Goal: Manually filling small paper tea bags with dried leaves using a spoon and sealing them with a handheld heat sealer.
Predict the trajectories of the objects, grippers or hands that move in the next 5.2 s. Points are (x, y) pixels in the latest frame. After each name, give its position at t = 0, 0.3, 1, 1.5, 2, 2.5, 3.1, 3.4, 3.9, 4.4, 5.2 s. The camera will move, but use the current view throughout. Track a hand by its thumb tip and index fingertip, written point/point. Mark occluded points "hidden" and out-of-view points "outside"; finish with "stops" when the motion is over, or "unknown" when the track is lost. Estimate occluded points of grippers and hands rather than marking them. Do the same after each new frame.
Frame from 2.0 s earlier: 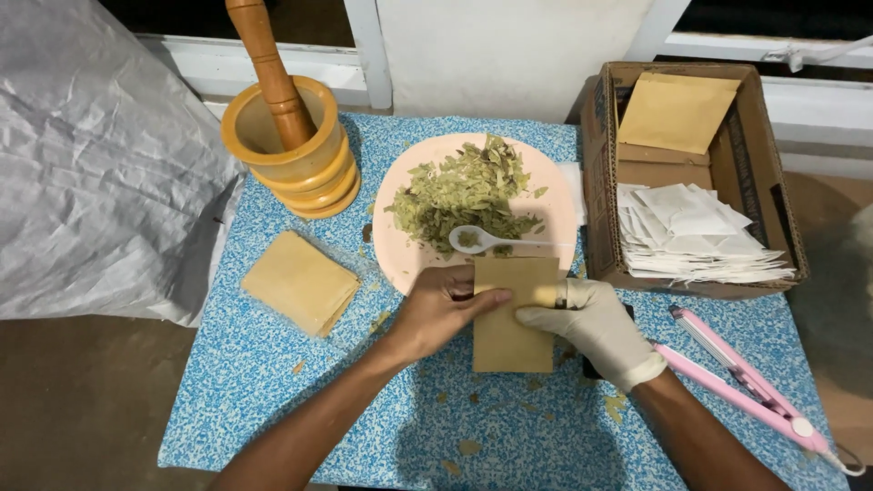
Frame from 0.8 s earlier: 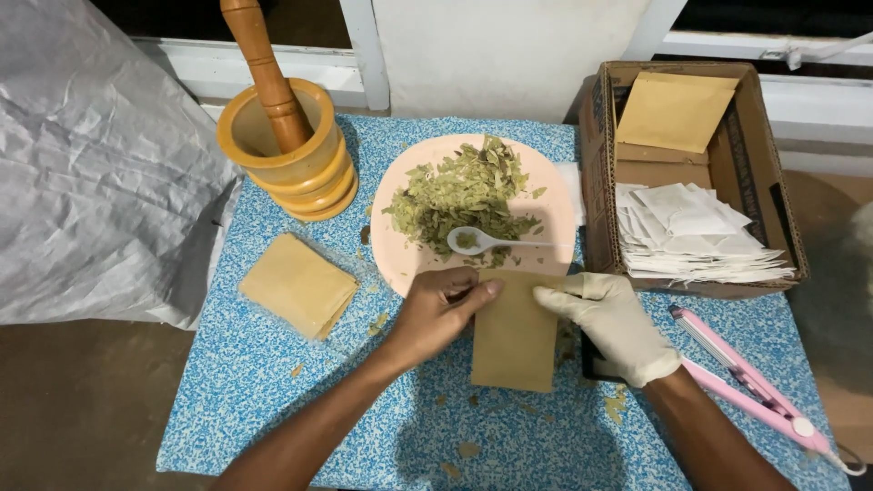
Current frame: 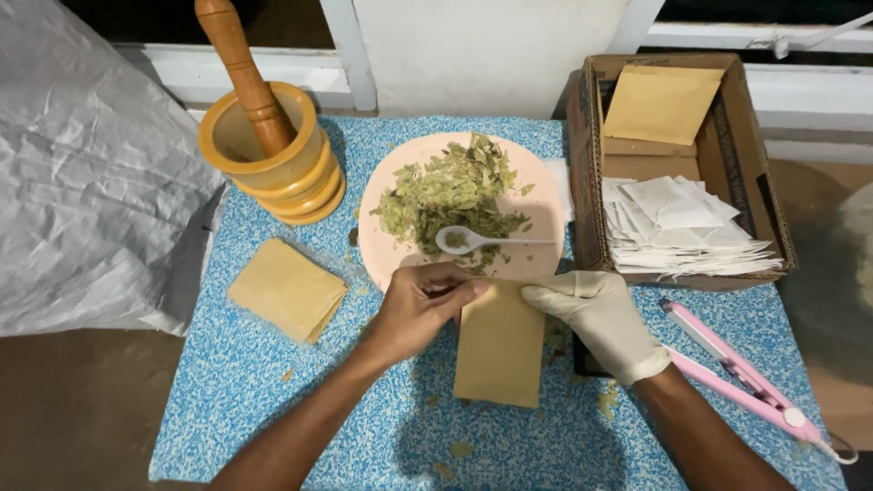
brown paper pouch: (501, 342) (502, 336) (500, 342) (498, 336) (508, 321) (503, 327) (501, 327) (499, 329) (499, 331) (496, 340) (503, 337)
left hand: (481, 281)/(483, 289) (484, 277)/(488, 290) (494, 290)/(489, 297) (490, 283)/(487, 290) (494, 290)/(487, 303) (491, 289)/(471, 314) (488, 285)/(483, 306) (493, 286)/(478, 314) (493, 294)/(485, 299) (495, 293)/(490, 294) (493, 296)/(493, 299)
right hand: (513, 292)/(516, 288) (515, 290)/(515, 286) (516, 300)/(520, 286) (512, 301)/(515, 286) (510, 287)/(520, 278) (510, 295)/(517, 283) (512, 307)/(517, 290) (511, 307)/(514, 291) (505, 303)/(512, 288) (508, 305)/(513, 286) (507, 310)/(512, 292)

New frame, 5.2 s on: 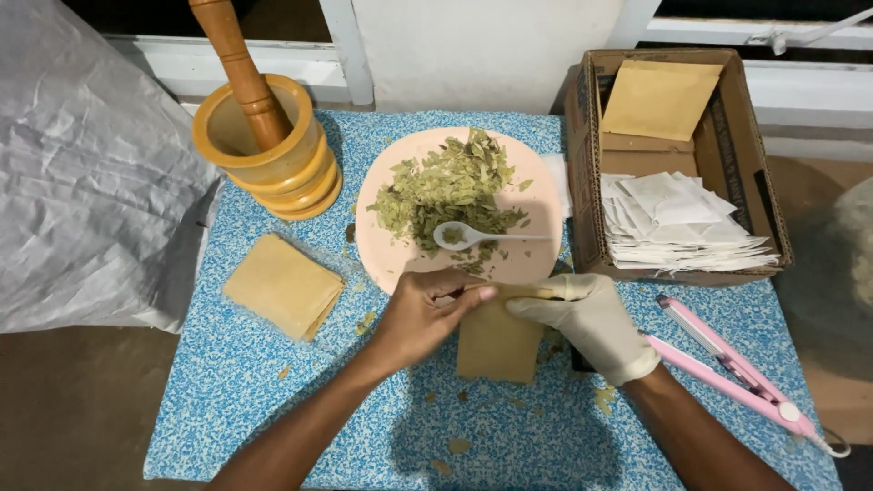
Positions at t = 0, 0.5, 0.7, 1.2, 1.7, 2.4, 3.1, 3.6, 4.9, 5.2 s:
brown paper pouch: (501, 333) (510, 318) (512, 315) (526, 296) (511, 293) (514, 317) (499, 311) (497, 304) (506, 331) (506, 330)
pink handheld heat sealer: (730, 372) (730, 372) (730, 372) (730, 372) (730, 372) (730, 372) (722, 368) (720, 370) (564, 309) (565, 309)
left hand: (490, 292)/(490, 295) (490, 298)/(476, 311) (492, 317)/(497, 310) (499, 314)/(486, 328) (476, 280)/(479, 290) (511, 299)/(508, 307) (483, 304)/(491, 280) (479, 298)/(487, 275) (491, 319)/(498, 314) (492, 319)/(498, 313)
right hand: (504, 306)/(509, 289) (505, 285)/(515, 272) (514, 285)/(522, 270) (537, 267)/(535, 248) (528, 272)/(527, 250) (540, 307)/(542, 285) (678, 384)/(719, 314) (689, 388)/(714, 325) (539, 333)/(584, 298) (541, 324)/(575, 301)

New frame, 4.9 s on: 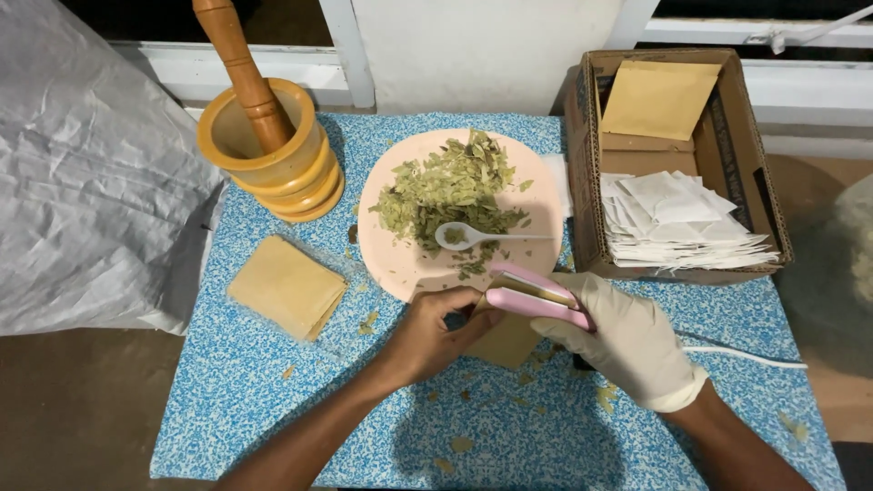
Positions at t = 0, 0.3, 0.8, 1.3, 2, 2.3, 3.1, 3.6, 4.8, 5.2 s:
pink handheld heat sealer: (566, 308) (567, 308) (569, 308) (572, 310) (577, 311) (580, 309) (581, 311) (581, 311) (583, 315) (588, 312)
right hand: (542, 333)/(586, 297) (544, 324)/(577, 300) (543, 330)/(558, 283) (542, 322)/(551, 300) (534, 321)/(550, 301) (534, 316)/(550, 297) (545, 314)/(558, 295) (547, 312)/(557, 294) (555, 320)/(566, 300) (553, 321)/(564, 298)

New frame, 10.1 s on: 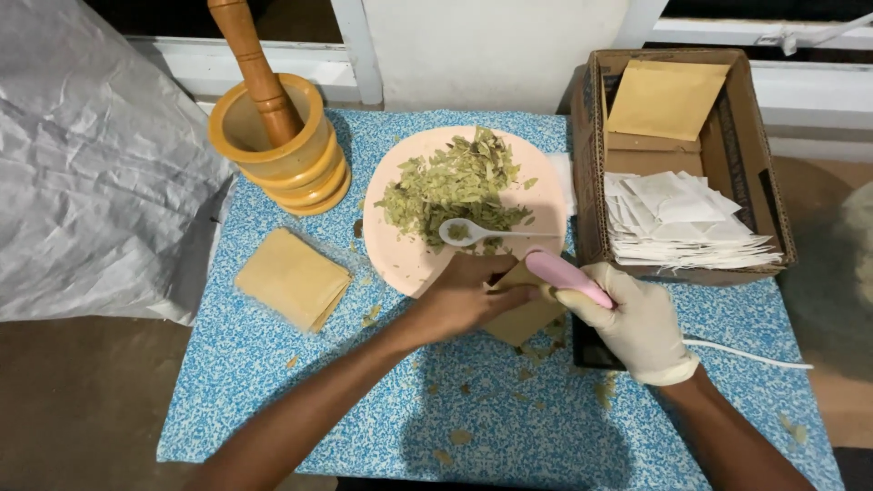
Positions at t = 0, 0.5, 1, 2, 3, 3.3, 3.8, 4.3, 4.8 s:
pink handheld heat sealer: (589, 289) (588, 292) (583, 286) (583, 286) (578, 287) (610, 265) (680, 350) (721, 356) (722, 361)
left hand: (540, 290)/(509, 296) (529, 310)/(486, 323) (513, 293)/(493, 304) (517, 304)/(502, 321) (504, 278)/(506, 270) stops
right hand: (564, 296)/(581, 283) (564, 296)/(580, 281) (556, 296)/(572, 279) (557, 289)/(573, 277) (551, 294)/(567, 281) (584, 275)/(595, 252) (637, 358)/(634, 279) (684, 368)/(725, 311) (673, 372)/(750, 296)

